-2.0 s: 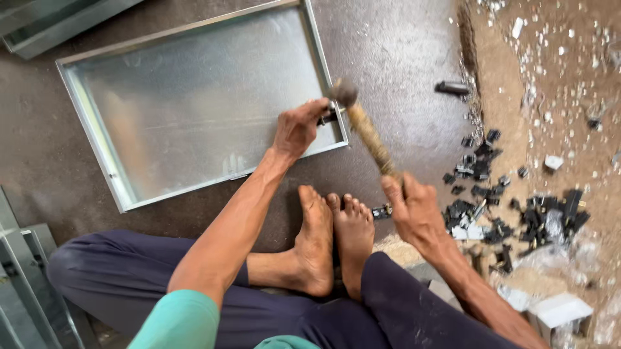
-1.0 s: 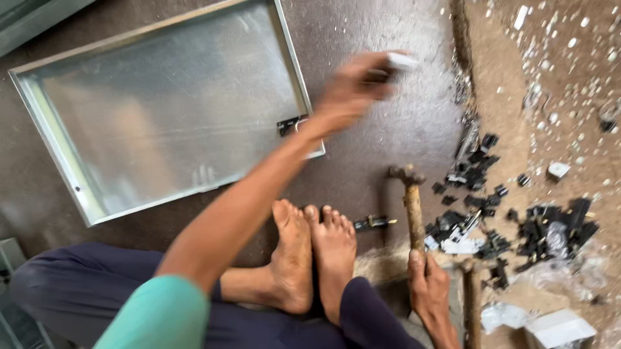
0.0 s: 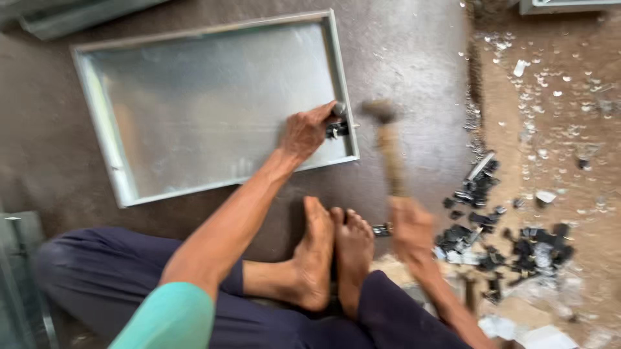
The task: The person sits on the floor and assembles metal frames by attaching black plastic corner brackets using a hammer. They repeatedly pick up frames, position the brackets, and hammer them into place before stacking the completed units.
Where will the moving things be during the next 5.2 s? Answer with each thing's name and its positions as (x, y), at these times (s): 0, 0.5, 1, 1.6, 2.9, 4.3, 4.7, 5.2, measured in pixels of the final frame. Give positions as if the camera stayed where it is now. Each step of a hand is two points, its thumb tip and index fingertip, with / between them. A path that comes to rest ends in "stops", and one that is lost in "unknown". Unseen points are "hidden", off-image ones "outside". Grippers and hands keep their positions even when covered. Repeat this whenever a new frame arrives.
shallow galvanized metal tray: (215, 109) (215, 109) (215, 109) (225, 102) (223, 123) (205, 105) stops
wooden-handled ball-peen hammer: (391, 160) (408, 199) (435, 226) hidden (370, 177) (358, 162) (396, 169) (354, 160)
thick dark metal punch: (337, 111) (340, 107) (382, 34) stops
black latch with brass bolt: (337, 129) (337, 129) (341, 120) (331, 108) stops
left hand: (330, 109)/(338, 97) (347, 112)/(346, 100) (333, 132)/(329, 119) (319, 159)/(302, 157) (305, 163)/(299, 157) (312, 96)/(303, 92) (312, 100)/(301, 98) (303, 99)/(300, 95)
right hand: (391, 199)/(391, 211) (413, 230)/(419, 238) (472, 119)/(478, 108) (407, 154)/(413, 146) (382, 213)/(379, 219) (371, 197)/(374, 216) (380, 193)/(375, 208) (379, 193)/(376, 207)

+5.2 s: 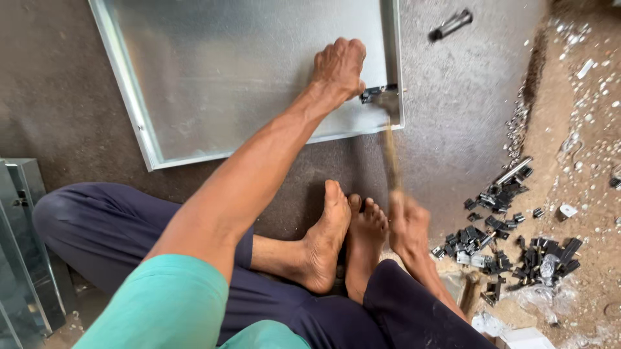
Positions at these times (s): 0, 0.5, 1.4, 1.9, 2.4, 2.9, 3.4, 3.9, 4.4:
shallow galvanized metal tray: (250, 63) (250, 63) (263, 45) outside (238, 73) stops
wooden-handled ball-peen hammer: (392, 155) (405, 152) (431, 198) (451, 205) stops
black latch with brass bolt: hidden hidden hidden hidden hidden (548, 229) (409, 67) (407, 60) (346, 49)
left hand: (351, 77)/(350, 72) (358, 77)/(353, 69) (357, 113)/(342, 74) outside (249, 167)/(245, 166) (399, 193)/(405, 157) (367, 118)/(358, 66) (394, 67)/(392, 65) (337, 59)/(345, 37)
right hand: (416, 197)/(407, 210) (415, 197)/(409, 214) (431, 234)/(442, 231) (385, 118)/(454, 75) (499, 201)/(509, 190) (532, 226)/(540, 212) (519, 118)/(522, 117) (529, 123)/(525, 124) (418, 70)/(417, 64)

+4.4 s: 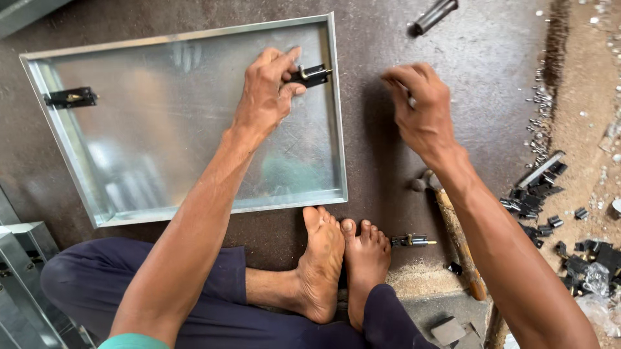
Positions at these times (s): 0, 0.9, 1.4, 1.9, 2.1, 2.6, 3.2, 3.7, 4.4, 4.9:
wooden-handled ball-peen hammer: (453, 231) (453, 231) (452, 217) (375, 120) (376, 121) (569, 219) (602, 257) (436, 175) (478, 150) (448, 174)
thick dark metal punch: (434, 15) (434, 15) (434, 15) (434, 15) (434, 15) (434, 15) (434, 15) (434, 15) (434, 15) outside
thin silver metal punch: (540, 169) (540, 169) (540, 169) (540, 169) (540, 169) (533, 171) (526, 173) (344, 24) (370, 9) (422, 230)
black latch with brass bolt: (310, 76) (331, 72) (331, 78) (334, 84) (333, 85) (337, 75) (342, 61) stops
left hand: (304, 87)/(307, 64) (319, 78)/(317, 66) (328, 88)/(318, 75) (323, 84)/(316, 85) (320, 86)/(313, 87) (372, 83)/(370, 78) (532, 169)/(525, 159) (344, 30)/(348, 22) (366, 40)/(362, 30) (384, 0)/outside
right hand: (391, 84)/(387, 78) (342, 83)/(353, 77) (441, 242)/(454, 241) (387, 165)/(400, 188) (385, 161)/(390, 178) (545, 275)/(516, 273) (547, 297)/(515, 300) (442, 217)/(429, 239) (469, 199)/(460, 221) (449, 217)/(447, 242)

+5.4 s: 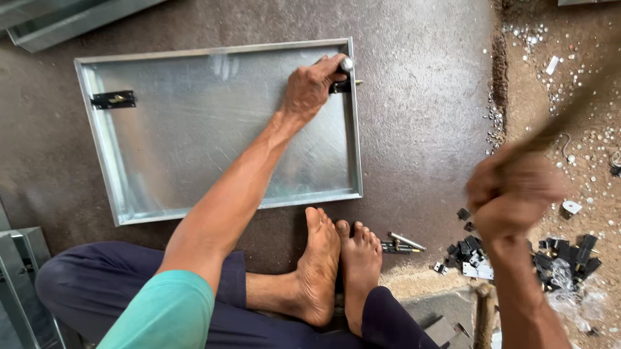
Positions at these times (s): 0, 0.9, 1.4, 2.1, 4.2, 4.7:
shallow galvanized metal tray: (223, 133) (223, 133) (223, 133) (222, 99) (240, 143) (240, 143)
wooden-handled ball-peen hammer: (568, 116) (442, 193) (464, 220) (464, 220) (390, 123) (533, 132)
thick dark metal punch: (345, 66) (376, 101) (360, 212) stops
left hand: (341, 69)/(344, 54) (350, 95)/(348, 76) (321, 156)/(317, 148) (260, 153)/(246, 152) (327, 91)/(310, 39) (331, 90)/(307, 25)
right hand: (465, 169)/(452, 183) (444, 223)/(449, 229) (516, 128)/(517, 122) (361, 115)/(362, 103) (403, 180)/(398, 200) (444, 173)/(429, 190)

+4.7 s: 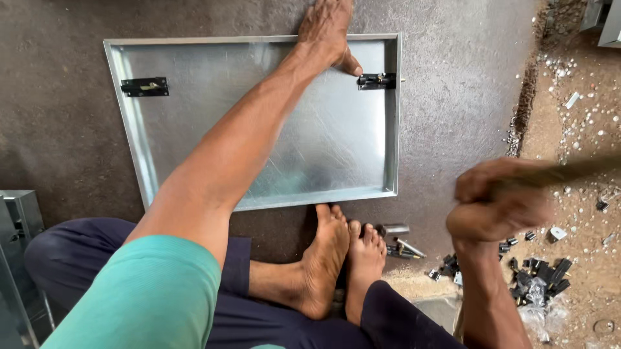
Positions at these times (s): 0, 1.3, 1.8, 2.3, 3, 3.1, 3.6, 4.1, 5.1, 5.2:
shallow galvanized metal tray: (260, 121) (256, 112) (263, 120) outside outside outside hidden hidden hidden hidden
shallow galvanized metal tray: hidden outside outside outside outside outside outside outside (595, 267) (595, 267)
wooden-handled ball-peen hammer: (572, 171) (452, 188) (428, 186) stops
left hand: (358, 78)/(347, 0) (367, 50)/(352, 34) (264, 185)/(274, 186) outside outside outside (97, 162)/(86, 161) (361, 194)/(366, 183) (341, 207)/(332, 192) (356, 189)/(352, 177)
right hand: (474, 194)/(449, 204) (449, 218)/(448, 237) (343, 184)/(339, 171) (334, 108)/(332, 100) (311, 113)/(309, 103) (294, 122)/(292, 110) (429, 76)/(438, 64) outside (505, 265)/(524, 247) (507, 272)/(525, 254)

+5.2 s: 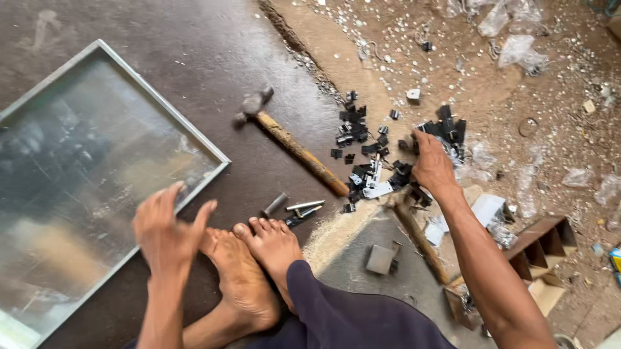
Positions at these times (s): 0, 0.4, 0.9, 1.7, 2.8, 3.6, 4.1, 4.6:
shallow galvanized metal tray: (78, 194) (78, 194) (32, 211) (59, 233) stops
wooden-handled ball-peen hammer: (291, 145) (291, 145) (291, 145) (291, 145) (291, 145) (239, 135) (203, 123) (328, 128)
black latch with brass bolt: (411, 145) (337, 176) (150, 184) (129, 143) (145, 125) (162, 130) (160, 128) (149, 124)
left hand: (200, 208)/(187, 202) (254, 205)/(239, 172) (210, 212)/(197, 204) (132, 150)/(117, 136) (140, 132)/(127, 126) (147, 139)/(137, 136) (145, 138)/(139, 139) (306, 233)/(309, 229)
right hand: (420, 156)/(418, 131) (354, 165)/(353, 150) (329, 111)/(336, 108) (261, 181)/(258, 175) (166, 131)/(172, 120) (249, 167)/(259, 174) (222, 156)/(245, 171) (330, 164)/(333, 185)

